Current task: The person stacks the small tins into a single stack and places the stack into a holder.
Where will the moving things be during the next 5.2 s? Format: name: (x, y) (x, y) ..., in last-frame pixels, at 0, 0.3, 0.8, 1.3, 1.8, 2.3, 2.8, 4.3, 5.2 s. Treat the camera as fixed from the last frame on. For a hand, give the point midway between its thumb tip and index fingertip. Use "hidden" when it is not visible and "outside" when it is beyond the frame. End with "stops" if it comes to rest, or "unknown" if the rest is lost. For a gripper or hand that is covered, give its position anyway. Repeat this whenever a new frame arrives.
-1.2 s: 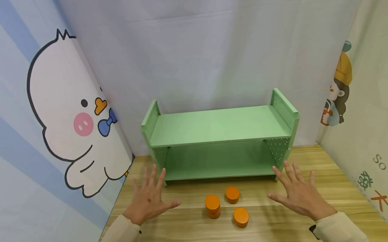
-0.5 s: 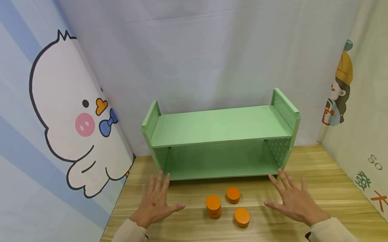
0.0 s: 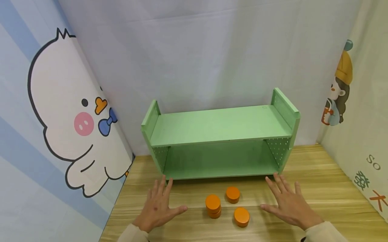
small round orange tin: (241, 216) (241, 216) (241, 216) (241, 216) (241, 216) (241, 216) (241, 216) (240, 216) (237, 205)
left hand: (178, 186) (181, 187) (186, 190) (194, 192) (197, 194) (201, 198) (205, 199) (209, 199) (209, 199)
right hand: (257, 187) (254, 188) (251, 192) (245, 197) (242, 201) (240, 205) (239, 206) (238, 208) (234, 198)

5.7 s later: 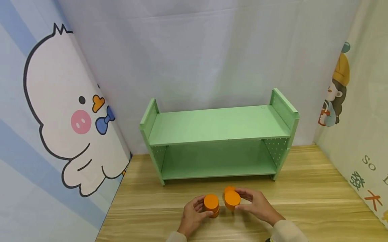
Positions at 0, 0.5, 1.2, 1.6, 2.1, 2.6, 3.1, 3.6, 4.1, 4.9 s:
small round orange tin: (232, 200) (229, 197) (226, 197) (224, 197) (221, 197) (217, 198) (214, 198) stops
right hand: (230, 193) (227, 191) (224, 191) (222, 191) (218, 191) (216, 191) (213, 191) (211, 191) (210, 191) (218, 191)

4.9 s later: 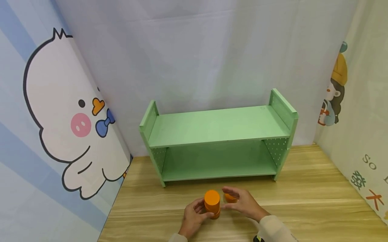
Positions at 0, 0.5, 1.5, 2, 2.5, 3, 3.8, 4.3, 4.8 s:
small round orange tin: (230, 197) (230, 197) (230, 197) (230, 197) (230, 195) (230, 195) (227, 193) (226, 190) (226, 189)
right hand: (218, 192) (221, 190) (225, 187) (226, 188) (227, 188) (227, 188) (224, 185) stops

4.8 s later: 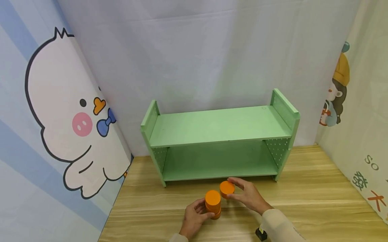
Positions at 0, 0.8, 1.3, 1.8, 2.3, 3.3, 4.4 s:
small round orange tin: (227, 189) (226, 187) (225, 186) (225, 185) (224, 186) (216, 191) (213, 194)
right hand: (223, 182) (222, 181) (222, 180) (221, 180) (220, 180) (212, 185) (209, 187)

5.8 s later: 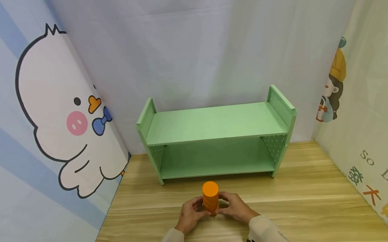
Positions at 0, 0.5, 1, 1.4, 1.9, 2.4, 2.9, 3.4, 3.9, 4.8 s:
pair of stacked orange tins: (211, 208) (211, 208) (211, 208) (212, 205) (213, 202) (213, 198) (214, 193) (215, 188) (216, 183) (216, 172)
small round orange tin: (210, 200) (210, 200) (210, 201) (211, 197) (213, 193) (213, 188) (214, 181) (215, 176) (216, 171) (216, 160)
small round orange tin: (210, 191) (210, 191) (210, 191) (211, 187) (213, 183) (213, 178) (214, 171) (215, 165) (216, 159) (217, 146)
left hand: (206, 199) (206, 198) (206, 198) (207, 196) (207, 192) (209, 189) (210, 184) (211, 180) (211, 177) (212, 167)
right hand: (210, 197) (209, 199) (208, 198) (209, 195) (210, 192) (212, 188) (212, 183) (213, 179) (214, 176) (214, 166)

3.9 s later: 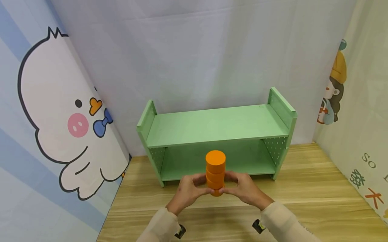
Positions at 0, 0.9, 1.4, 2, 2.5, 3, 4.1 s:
pair of stacked orange tins: (216, 186) (217, 175) (216, 168) (216, 160) (216, 154) (216, 148) (217, 139)
small round orange tin: (216, 173) (217, 162) (216, 154) (216, 146) (216, 140) (217, 134) (217, 125)
small round orange tin: (216, 161) (217, 148) (216, 140) (217, 132) (217, 125) (217, 119) (218, 111)
left hand: (211, 179) (212, 169) (211, 162) (211, 156) (211, 150) (211, 145) (211, 135)
right hand: (214, 178) (215, 168) (215, 162) (215, 155) (215, 149) (215, 144) (215, 135)

